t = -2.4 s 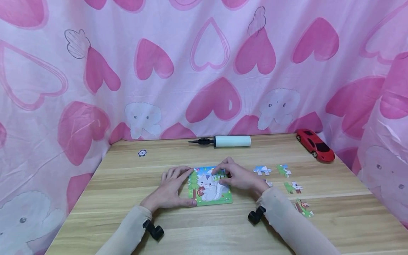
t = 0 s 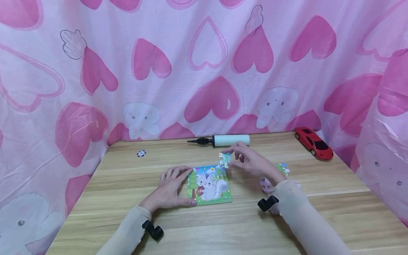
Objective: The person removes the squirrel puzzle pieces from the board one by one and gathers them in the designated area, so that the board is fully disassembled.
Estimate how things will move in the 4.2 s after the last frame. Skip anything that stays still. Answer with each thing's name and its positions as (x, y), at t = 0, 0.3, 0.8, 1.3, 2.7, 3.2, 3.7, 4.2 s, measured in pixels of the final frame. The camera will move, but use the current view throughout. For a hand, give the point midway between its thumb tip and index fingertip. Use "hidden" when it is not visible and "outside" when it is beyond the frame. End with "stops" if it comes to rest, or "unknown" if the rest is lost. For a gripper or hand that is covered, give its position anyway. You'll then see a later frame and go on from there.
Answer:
puzzle piece with sky, flower and tree: (225, 160) (233, 154) (239, 151) (240, 155) (240, 171) stops
right hand: (226, 159) (233, 155) (240, 152) (241, 155) (241, 171) (241, 169) (235, 159) (225, 164)

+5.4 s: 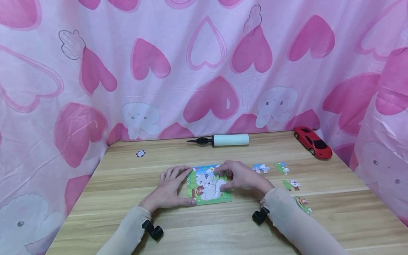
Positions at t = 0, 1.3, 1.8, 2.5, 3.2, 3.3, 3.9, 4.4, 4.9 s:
puzzle piece with white squirrel tail top: (219, 181) (218, 181) (224, 168) (235, 159) (242, 181) (242, 182) (242, 186) stops
right hand: (217, 182) (217, 182) (223, 169) (236, 160) (243, 182) (243, 184) (243, 186) (243, 186) (241, 181)

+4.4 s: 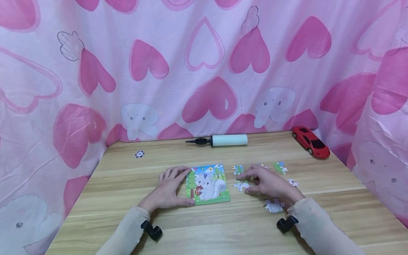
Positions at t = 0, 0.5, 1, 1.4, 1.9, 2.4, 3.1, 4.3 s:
right hand: (242, 186) (240, 181) (229, 173) (220, 179) (218, 188) (218, 192) stops

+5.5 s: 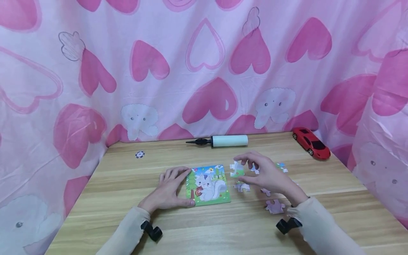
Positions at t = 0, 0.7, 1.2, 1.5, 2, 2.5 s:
puzzle piece with grass and tail base: (237, 169) (249, 190) (247, 201) (247, 203) stops
right hand: (237, 170) (250, 191) (248, 202) stops

